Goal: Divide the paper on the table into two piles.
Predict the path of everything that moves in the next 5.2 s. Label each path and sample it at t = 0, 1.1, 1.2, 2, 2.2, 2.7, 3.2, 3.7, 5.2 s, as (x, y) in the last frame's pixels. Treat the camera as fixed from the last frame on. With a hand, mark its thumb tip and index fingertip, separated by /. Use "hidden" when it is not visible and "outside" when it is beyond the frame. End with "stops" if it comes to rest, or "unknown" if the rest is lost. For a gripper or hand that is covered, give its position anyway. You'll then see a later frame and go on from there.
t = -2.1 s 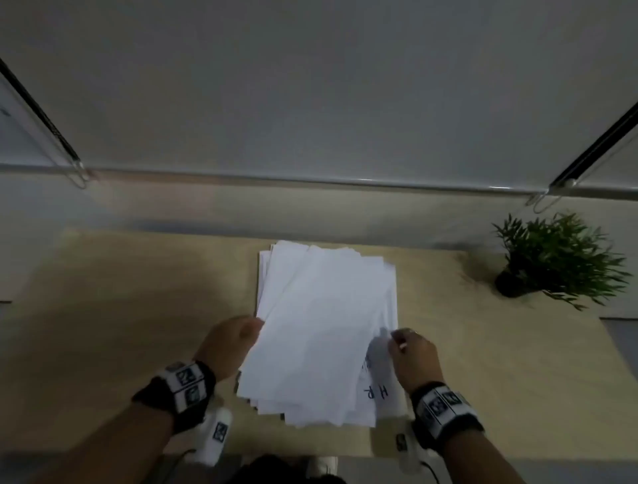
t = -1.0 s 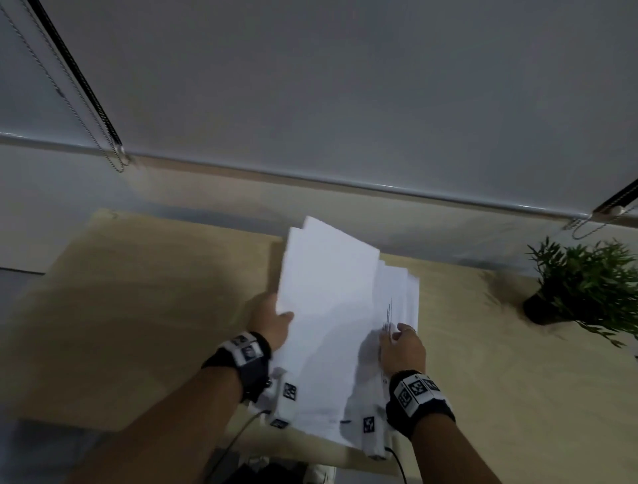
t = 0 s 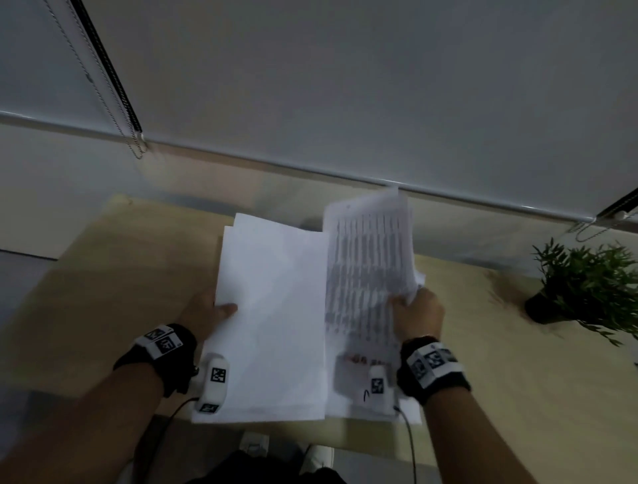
stack of white printed paper: (304, 317) (311, 323) (302, 317) (279, 306) (275, 303) (278, 307) (281, 316) (340, 299) (279, 307)
left hand: (239, 304)/(232, 300) (265, 302)/(256, 290) (250, 297)/(247, 291) (226, 287)/(220, 279) (221, 285)/(216, 279) (224, 288)/(218, 280) (224, 301)/(220, 292) (278, 311)/(266, 302) (224, 295)/(216, 280)
right hand: (397, 296)/(402, 301) (362, 322)/(379, 314) (368, 326)/(404, 321) (355, 332)/(397, 321) (353, 332)/(396, 316) (370, 330)/(394, 311) (393, 319)/(410, 301) (422, 278)/(432, 278) (371, 325)/(386, 316)

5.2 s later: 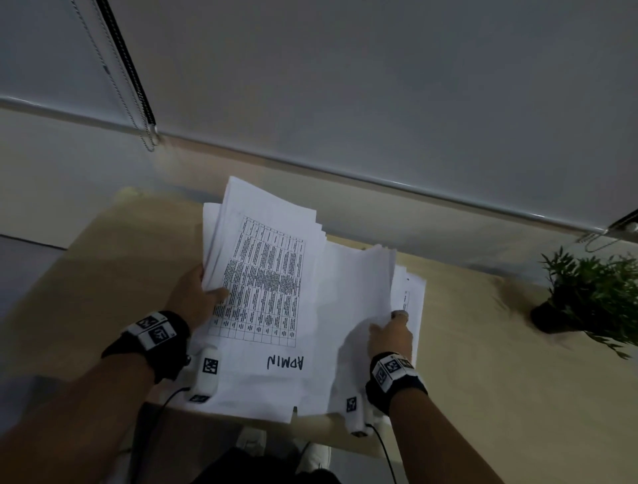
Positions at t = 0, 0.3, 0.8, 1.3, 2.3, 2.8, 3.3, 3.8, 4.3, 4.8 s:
stack of white printed paper: (284, 304) (284, 309) (341, 312) (304, 315) (328, 264) (246, 254) (294, 322) (353, 292) (301, 326) (309, 231)
left hand: (230, 290)/(223, 275) (226, 293)/(222, 277) (267, 301)/(259, 289) (272, 289)/(255, 268) (291, 267)/(284, 263) (220, 254)/(212, 254) (255, 303)/(244, 304) (268, 313)/(254, 315) (266, 308)/(249, 306) (255, 257)/(258, 235)
right hand: (376, 326)/(391, 318) (412, 321)/(416, 312) (420, 295)/(421, 290) (342, 316)/(380, 299) (347, 289)/(367, 274) (351, 331)/(397, 327) (414, 304)/(422, 309) (447, 266)/(449, 263) (343, 326)/(346, 318) (350, 256)/(354, 250)

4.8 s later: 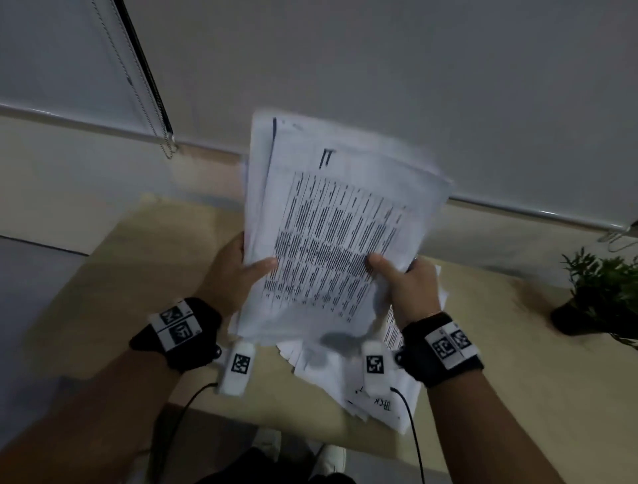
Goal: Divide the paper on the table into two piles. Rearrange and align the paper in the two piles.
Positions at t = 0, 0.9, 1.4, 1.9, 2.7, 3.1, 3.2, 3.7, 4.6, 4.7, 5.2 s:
stack of white printed paper: (329, 234) (278, 252) (240, 258) (238, 257) (288, 319) (327, 305) (315, 317) (303, 328) (331, 328) (328, 329) (323, 330)
left hand: (277, 261)/(279, 239) (247, 248)/(241, 242) (211, 259)/(206, 252) (209, 256)/(206, 247) (259, 305)/(248, 303) (256, 288)/(253, 297) (248, 277)/(253, 290) (261, 313)/(251, 304) (278, 303)/(281, 300) (278, 299)/(283, 293) (282, 306)/(278, 300)
right hand: (371, 259)/(374, 253) (361, 332)/(411, 331) (386, 350)/(411, 351) (392, 337)/(399, 336) (454, 293)/(456, 304) (389, 295)/(393, 312) (362, 308)/(365, 323) (365, 327)/(383, 333) (374, 308)/(395, 297) (384, 318)/(402, 300) (364, 325)/(371, 325)

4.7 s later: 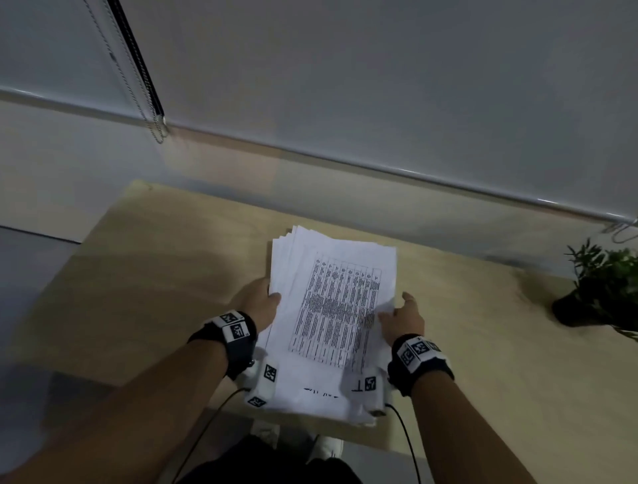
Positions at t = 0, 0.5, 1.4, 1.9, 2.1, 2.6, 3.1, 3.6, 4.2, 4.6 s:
stack of white printed paper: (329, 321) (324, 323) (363, 228) (361, 271) (360, 272) (361, 272) (366, 272) (368, 272) (369, 270) (378, 273)
left hand: (277, 292)/(282, 285) (281, 299)/(277, 293) (294, 228)/(294, 211) (320, 247)/(293, 223) (310, 218)/(291, 179) (310, 194)/(306, 195) (322, 192)/(330, 188) (315, 191)/(324, 189) (343, 220)/(327, 190) (340, 226)/(316, 202)
right hand: (386, 311)/(404, 292) (365, 317)/(372, 317) (416, 247)/(414, 248) (404, 262)/(425, 243) (425, 235)/(459, 209) (423, 220)/(444, 207) (442, 222)/(441, 227) (455, 222)/(456, 212) (417, 251)/(435, 237) (439, 244)/(461, 230)

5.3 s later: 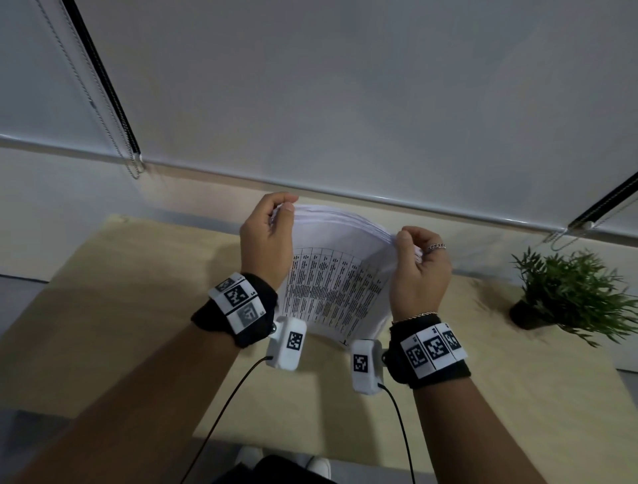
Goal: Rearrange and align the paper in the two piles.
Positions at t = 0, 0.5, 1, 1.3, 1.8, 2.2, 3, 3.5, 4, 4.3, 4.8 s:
stack of white printed paper: (337, 273) (332, 271) (333, 285) (332, 289) (330, 276) (331, 274) (329, 275) (328, 282) (325, 288) (322, 264) (300, 268)
left hand: (286, 207)/(298, 201) (283, 202)/(289, 188) (306, 256)/(290, 218) (308, 263)/(291, 243) (283, 218)/(288, 211) (272, 216)/(290, 211) (296, 226)/(294, 213) (288, 227)/(294, 215) (282, 240)/(291, 224) (293, 245)/(290, 208) (227, 243)/(227, 233)
right hand: (407, 234)/(405, 230) (374, 243)/(401, 228) (369, 268)/(384, 254) (373, 269)/(385, 262) (394, 236)/(397, 231) (407, 243)/(401, 230) (375, 249)/(385, 241) (393, 238)/(396, 240) (367, 264)/(375, 258) (357, 245)/(357, 239) (373, 272)/(419, 254)

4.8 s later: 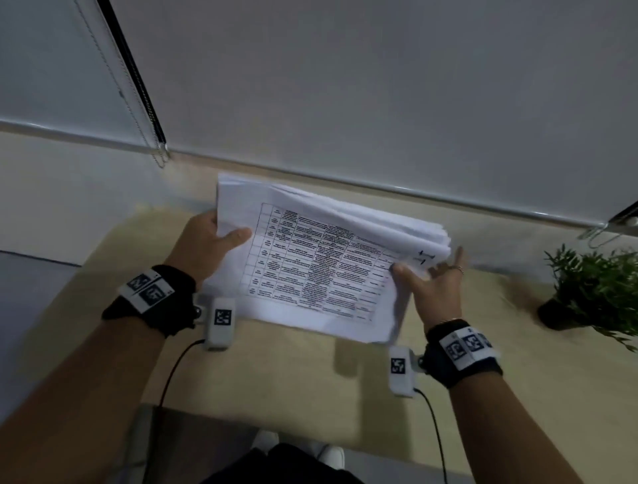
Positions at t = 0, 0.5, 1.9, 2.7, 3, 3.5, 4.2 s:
stack of white printed paper: (321, 259) (334, 290) (329, 287) (341, 273) (333, 295) (328, 292) (329, 290)
left hand: (250, 232)/(250, 223) (278, 294)/(274, 284) (291, 271)/(291, 252) (272, 257)/(270, 252) (273, 275)/(263, 257) (261, 252)/(265, 252) (293, 271)/(289, 249)
right hand: (396, 265)/(444, 248) (386, 310)/(395, 298) (396, 295)/(397, 280) (402, 287)/(414, 279) (397, 304)/(416, 292) (407, 296)/(409, 291) (393, 303)/(392, 288)

